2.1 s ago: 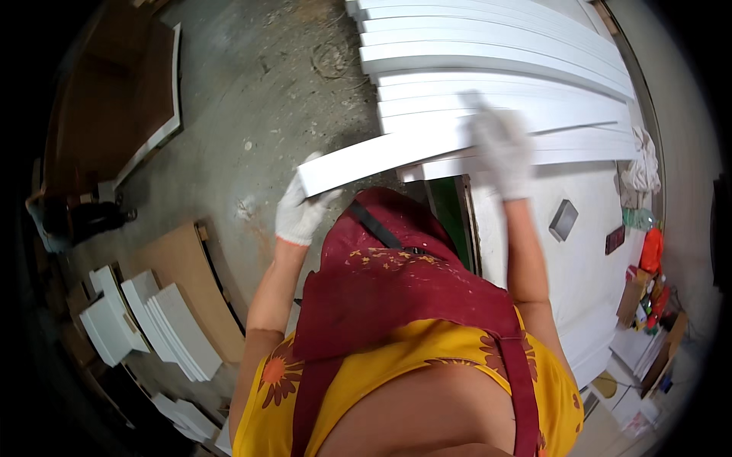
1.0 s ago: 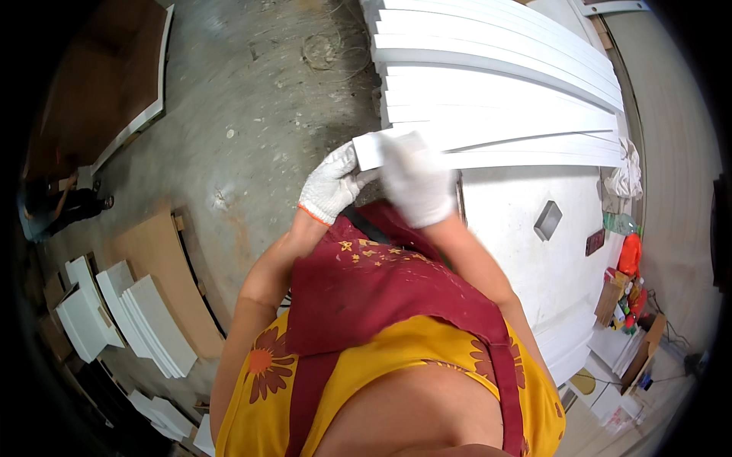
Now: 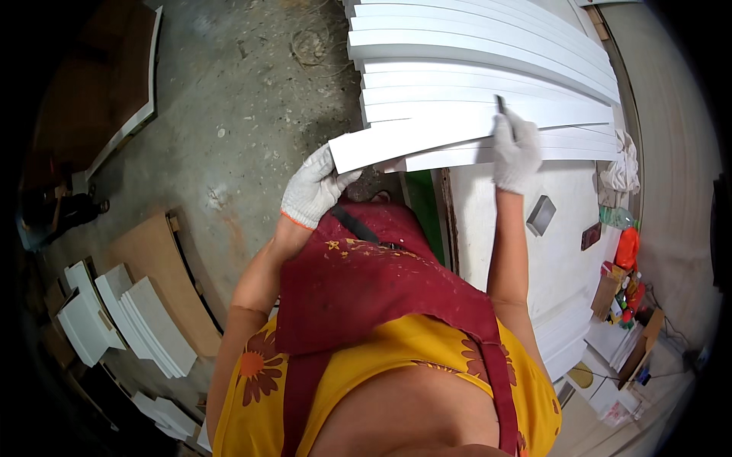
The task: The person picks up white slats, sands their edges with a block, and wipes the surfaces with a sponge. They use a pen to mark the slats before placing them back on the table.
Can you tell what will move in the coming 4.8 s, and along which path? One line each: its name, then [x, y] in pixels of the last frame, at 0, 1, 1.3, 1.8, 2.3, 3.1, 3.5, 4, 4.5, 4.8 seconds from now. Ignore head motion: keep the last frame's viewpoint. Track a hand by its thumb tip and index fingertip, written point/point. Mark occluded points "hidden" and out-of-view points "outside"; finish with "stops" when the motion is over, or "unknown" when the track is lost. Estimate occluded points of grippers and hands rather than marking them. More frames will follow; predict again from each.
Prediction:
long white slat: [469, 125] [469, 125] [467, 126] [465, 127] [465, 127] [468, 127] [480, 132] [487, 120] [495, 111] [533, 112]
thin dark metal scraper blade: [501, 107] [440, 138] [451, 132] [440, 149] [440, 150] [326, 177] [411, 135] [531, 97] [606, 110] [625, 138]
right hand: [491, 120]/[494, 110] [441, 155]/[441, 138] [447, 152]/[447, 136] [453, 163]/[450, 140] [448, 166]/[444, 142] [354, 188]/[340, 166] [412, 155]/[411, 138] [534, 112]/[532, 102] [606, 114]/[605, 114] [621, 142]/[625, 142]

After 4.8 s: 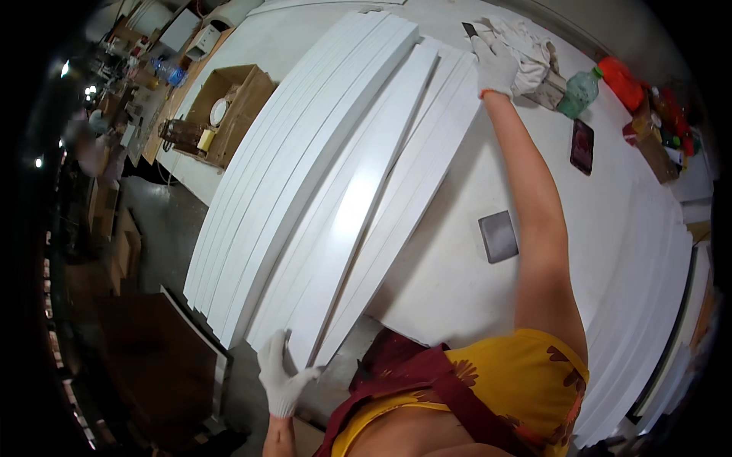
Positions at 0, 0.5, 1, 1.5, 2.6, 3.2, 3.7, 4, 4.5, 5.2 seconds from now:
long white slat: [357, 206] [338, 200] [333, 169] [343, 148] [309, 191] stops
thin dark metal scraper blade: [470, 32] [518, 130] [504, 146] [499, 136] hidden [455, 85] [497, 258] [508, 271] [540, 308] [573, 353]
left hand: [308, 372]/[281, 340] [281, 363]/[286, 318] [285, 329]/[275, 294] [274, 300]/[260, 273] [278, 386]/[283, 360] [284, 365]/[269, 357] [186, 298]/[202, 279] [196, 284]/[209, 261] [211, 275]/[190, 266] [451, 326]/[480, 294]
right hand: [474, 42]/[477, 34] [526, 137]/[522, 129] [510, 153]/[505, 147] [506, 145]/[500, 141] [466, 56]/[471, 44] [465, 99]/[464, 86] [495, 241]/[491, 232] [507, 251]/[506, 240] [494, 289]/[490, 287] [568, 346]/[578, 342]

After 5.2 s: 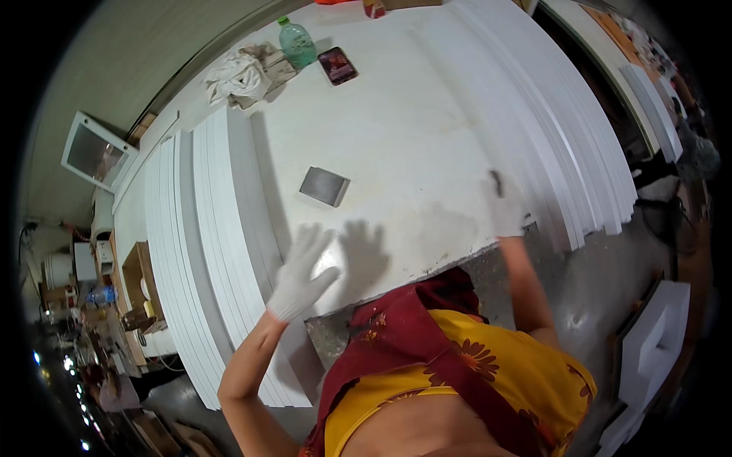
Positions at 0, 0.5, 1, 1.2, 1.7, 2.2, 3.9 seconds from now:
thin dark metal scraper blade: [496, 182] [526, 110] [525, 109] [523, 107] [582, 225] hidden hidden
long white slat: hidden hidden hidden hidden [549, 147] [532, 150] [490, 144]
left hand: [332, 272]/[325, 233] [396, 256]/[391, 236] [381, 268]/[380, 251] [382, 278]/[380, 261] [401, 288]/[403, 273] [524, 239]/[518, 222] [519, 243]/[511, 226]
right hand: [483, 183]/[491, 170] [512, 123]/[532, 115] [509, 121]/[528, 115] [509, 119]/[528, 114] [575, 224]/[578, 222] [554, 257]/[558, 258] [526, 264]/[518, 254]

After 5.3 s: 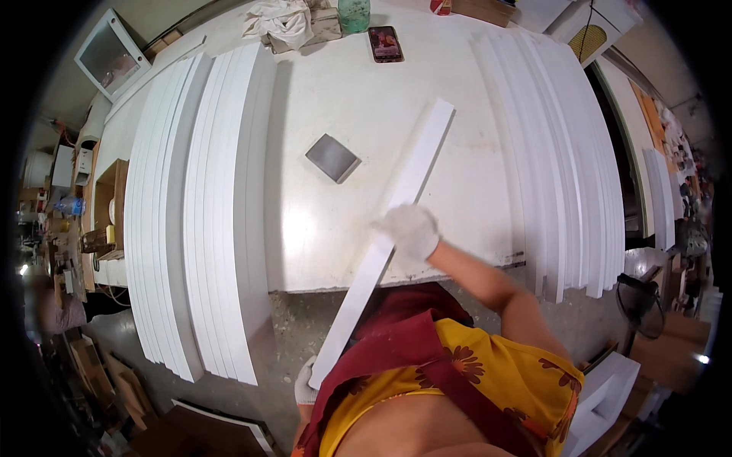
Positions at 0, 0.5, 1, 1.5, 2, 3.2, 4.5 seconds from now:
thin dark metal scraper blade: hidden [461, 98] [456, 96] [452, 93] [409, 162] [378, 250] hidden
long white slat: [387, 234] [398, 236] [394, 235] [397, 237] [392, 243] [382, 258] [389, 253]
left hand: [305, 368]/[321, 357] [298, 374]/[314, 366] [306, 370]/[316, 363] [299, 377]/[311, 365] [302, 370]/[316, 363] [332, 335]/[349, 322] [344, 319]/[357, 304]
right hand: [391, 231]/[376, 226] [464, 103]/[463, 97] [406, 205]/[403, 202] [456, 102]/[452, 91] [422, 171]/[414, 163] [390, 257]/[377, 251] [372, 314]/[358, 307]

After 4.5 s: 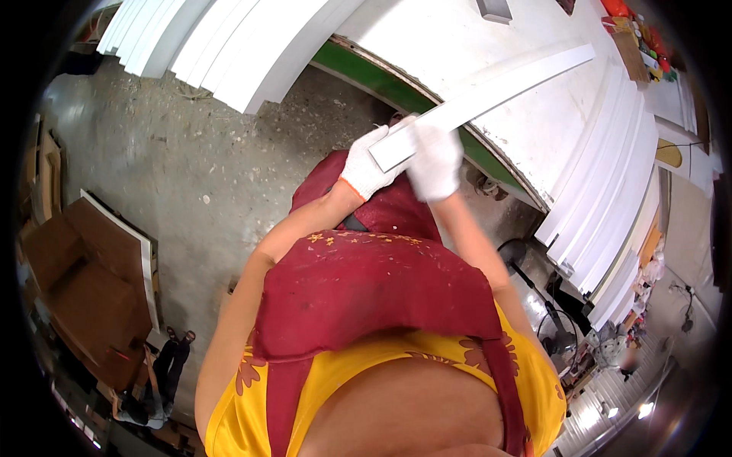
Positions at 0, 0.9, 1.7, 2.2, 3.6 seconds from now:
thin dark metal scraper blade: hidden [389, 143] [527, 78] [569, 64] [517, 63]
long white slat: [471, 103] [492, 93] [504, 81] [447, 91] [419, 113]
left hand: [378, 128]/[409, 121] [386, 130]/[403, 128] [363, 146]/[369, 142] [275, 169]/[286, 178] [253, 195]/[266, 198]
right hand: [419, 140]/[412, 122] [402, 150]/[393, 133] [384, 145]/[380, 135] [570, 75]/[571, 65] [520, 80]/[519, 70]

